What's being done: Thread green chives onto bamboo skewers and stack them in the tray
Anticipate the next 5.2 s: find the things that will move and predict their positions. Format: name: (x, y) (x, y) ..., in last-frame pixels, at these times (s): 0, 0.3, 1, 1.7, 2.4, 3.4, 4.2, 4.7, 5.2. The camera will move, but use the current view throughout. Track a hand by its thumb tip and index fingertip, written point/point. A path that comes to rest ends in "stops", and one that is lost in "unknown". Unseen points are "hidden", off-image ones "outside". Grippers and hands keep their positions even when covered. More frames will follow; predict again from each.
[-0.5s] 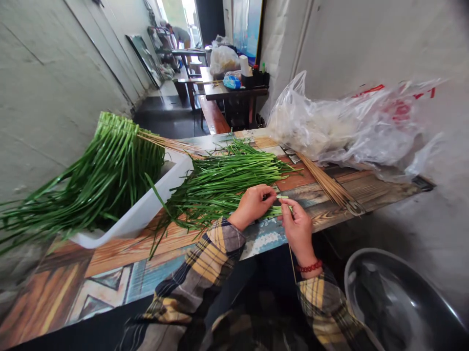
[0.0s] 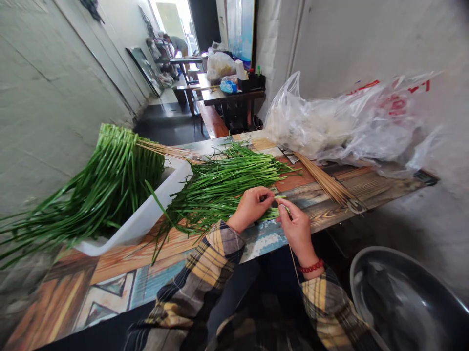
single green chive stalk: hidden hidden hidden hidden hidden (265, 191) (274, 197) stops
left hand: (272, 198)/(275, 202) (272, 198)/(274, 201) (273, 200)/(275, 204) (273, 202)/(275, 206) (264, 192)/(270, 193) (260, 193)/(260, 194) (272, 198)/(275, 200) stops
right hand: (281, 207)/(276, 201) (280, 207)/(274, 201) (280, 207)/(284, 193) (279, 207)/(281, 200) (280, 206)/(279, 202) (279, 207)/(277, 202) stops

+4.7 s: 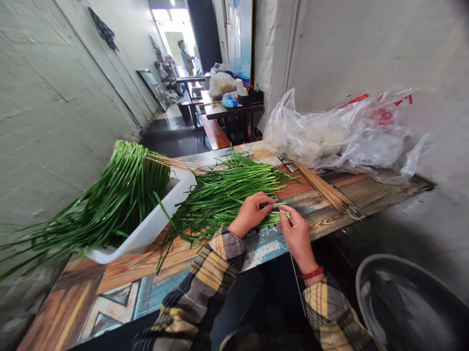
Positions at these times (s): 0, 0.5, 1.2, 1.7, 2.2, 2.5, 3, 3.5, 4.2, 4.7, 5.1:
single green chive stalk: hidden hidden hidden hidden hidden (265, 199) (276, 204) stops
left hand: (272, 206)/(276, 206) (272, 205)/(276, 206) (273, 207)/(276, 209) (271, 209)/(277, 212) (257, 196)/(263, 196) (260, 200)/(260, 201) (270, 204)/(275, 204) (271, 205)/(278, 205) (272, 205)/(278, 205) (271, 206)/(279, 206) (270, 205)/(275, 207)

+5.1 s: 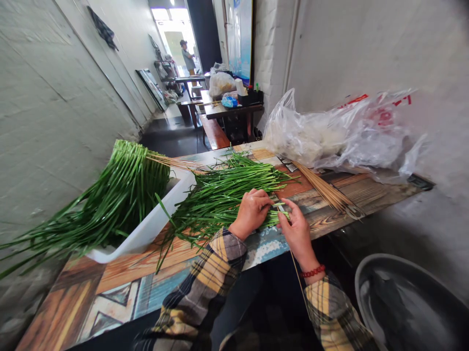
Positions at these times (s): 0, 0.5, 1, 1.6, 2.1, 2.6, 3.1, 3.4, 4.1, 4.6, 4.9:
single green chive stalk: hidden hidden hidden hidden hidden (265, 193) (274, 197) (275, 197) (273, 203) stops
left hand: (270, 205)/(275, 207) (269, 210)/(279, 211) (258, 199)/(268, 195) (257, 198)/(259, 196) (260, 196)/(260, 196) (261, 191)/(262, 194) (272, 196)/(272, 200) (271, 196)/(272, 199) (270, 206)/(272, 207) stops
right hand: (279, 212)/(282, 201) (281, 211)/(283, 208) (279, 213)/(281, 207) (278, 214)/(279, 209) stops

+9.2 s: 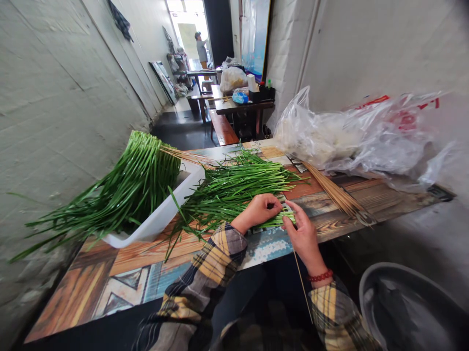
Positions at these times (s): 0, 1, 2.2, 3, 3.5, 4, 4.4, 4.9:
left hand: (280, 209)/(282, 212) (269, 221)/(273, 222) (279, 208)/(280, 209) stops

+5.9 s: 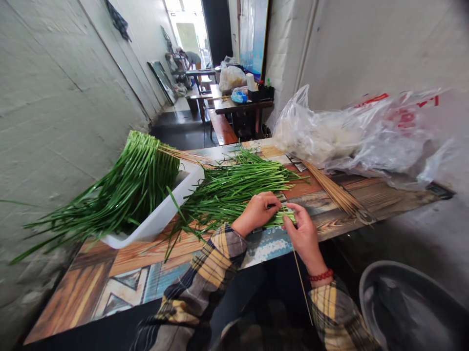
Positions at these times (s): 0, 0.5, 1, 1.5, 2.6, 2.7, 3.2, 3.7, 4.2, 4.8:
small bunch of green chives: (275, 219) (275, 218) (276, 213) (278, 214) (275, 205) (275, 205) (278, 209) (278, 217) (264, 216) (269, 220)
left hand: (279, 207)/(282, 212) (282, 208)/(286, 210) (279, 202)/(281, 206) (281, 206)/(283, 211) (277, 199)/(274, 209) (278, 200)/(274, 210) (282, 206)/(273, 216) (283, 211)/(282, 214) (249, 196)/(240, 202) (272, 189)/(272, 190)
right hand: (284, 217)/(286, 205) (285, 216)/(288, 203) (285, 216)/(291, 202) (286, 217)/(292, 200) (284, 218)/(278, 222) (284, 218)/(279, 223) (283, 217)/(280, 224) (286, 209)/(283, 209) (293, 210)/(288, 213) (290, 212)/(284, 214)

